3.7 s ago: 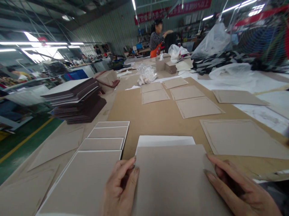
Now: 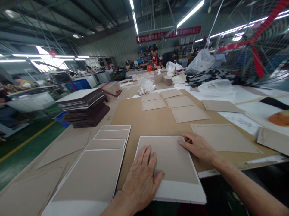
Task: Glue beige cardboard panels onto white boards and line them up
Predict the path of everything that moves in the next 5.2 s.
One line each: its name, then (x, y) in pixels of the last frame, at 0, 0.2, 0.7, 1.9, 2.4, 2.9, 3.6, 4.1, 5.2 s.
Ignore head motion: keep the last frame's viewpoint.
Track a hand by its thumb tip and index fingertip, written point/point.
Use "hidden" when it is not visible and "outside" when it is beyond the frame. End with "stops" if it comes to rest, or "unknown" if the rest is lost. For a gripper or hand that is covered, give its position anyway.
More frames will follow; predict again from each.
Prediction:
beige cardboard panel: (166, 158) (165, 157) (167, 162) (126, 106) (126, 106) (124, 100) stops
white board: (167, 166) (167, 166) (168, 170) (127, 108) (126, 107) (123, 99) stops
white board with beige panel: (89, 177) (89, 177) (89, 177) (89, 177) (94, 183) (100, 190) (106, 156) (105, 154) hidden
right hand: (181, 142)/(180, 138) (181, 139)/(181, 135) (178, 141)/(180, 138) (131, 100)/(133, 100) (131, 101)/(134, 100) (131, 123)/(133, 122) (121, 147)/(134, 145) (114, 134)/(118, 140) unknown

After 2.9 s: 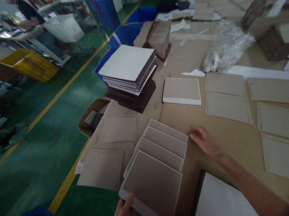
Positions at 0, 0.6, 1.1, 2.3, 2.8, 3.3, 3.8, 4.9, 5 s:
white board with beige panel: (153, 185) (158, 161) (160, 164) hidden (179, 96) (180, 85) stops
bunch of three white boards with beige panels: (163, 146) (163, 146) (163, 146) (163, 146) (163, 146) (159, 160) (159, 156) (177, 116) (176, 117)
left hand: (137, 187)/(135, 188) (138, 180)/(128, 170) (143, 160)/(132, 143) unknown
right hand: (190, 132)/(191, 128) (182, 174)/(189, 164) (185, 171)/(183, 170) unknown

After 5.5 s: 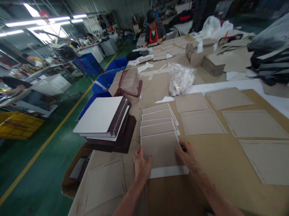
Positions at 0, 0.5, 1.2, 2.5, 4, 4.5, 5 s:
bunch of three white boards with beige panels: (161, 148) (161, 147) (160, 143) (160, 141) (156, 141) stops
left hand: (148, 156)/(142, 148) (150, 158)/(143, 150) (148, 153)/(142, 145) (150, 148)/(141, 141) unknown
right hand: (177, 148)/(178, 143) (178, 148)/(178, 144) (174, 142)/(175, 136) (176, 138)/(176, 132) (168, 130)/(173, 124) (236, 160)/(232, 163) (217, 127)/(220, 124)

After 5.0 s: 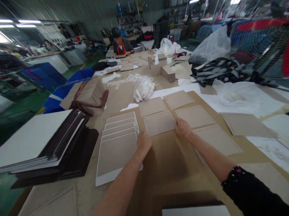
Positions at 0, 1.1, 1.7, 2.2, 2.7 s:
beige cardboard panel: (159, 123) (165, 130) (182, 131) outside outside
left hand: (150, 134)/(148, 134) (151, 136)/(151, 138) (143, 154)/(144, 157) unknown
right hand: (173, 126)/(175, 123) (165, 143)/(164, 138) (195, 141)/(189, 141) unknown

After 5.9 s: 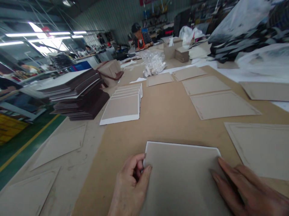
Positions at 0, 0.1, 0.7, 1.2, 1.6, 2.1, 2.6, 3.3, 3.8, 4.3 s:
beige cardboard panel: (182, 183) (184, 188) (193, 196) (193, 201) (194, 202) outside (110, 123) (115, 115) (111, 115) (111, 115)
white board: (182, 191) (182, 191) (182, 191) (182, 191) (182, 191) (183, 174) (122, 123) (119, 118) (111, 119) (111, 119)
beige cardboard panel: (160, 79) (160, 79) (160, 79) (160, 79) (160, 79) (160, 79) (160, 79) (160, 79) (158, 80) (160, 93)
left hand: (147, 165)/(146, 158) (147, 167)/(152, 152) (174, 205)/(173, 170) (177, 208)/(174, 170) unknown

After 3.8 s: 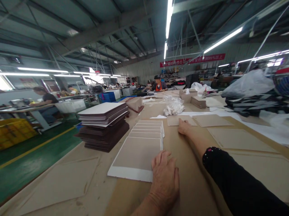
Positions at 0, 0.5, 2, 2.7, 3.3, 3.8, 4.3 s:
beige cardboard panel: (181, 121) (185, 136) (195, 152) (172, 172) hidden hidden hidden
left hand: (173, 169)/(177, 161) (167, 164)/(172, 156) (176, 163)/(170, 159) (165, 205)/(162, 181) unknown
right hand: (176, 128)/(178, 123) (183, 142)/(183, 136) unknown

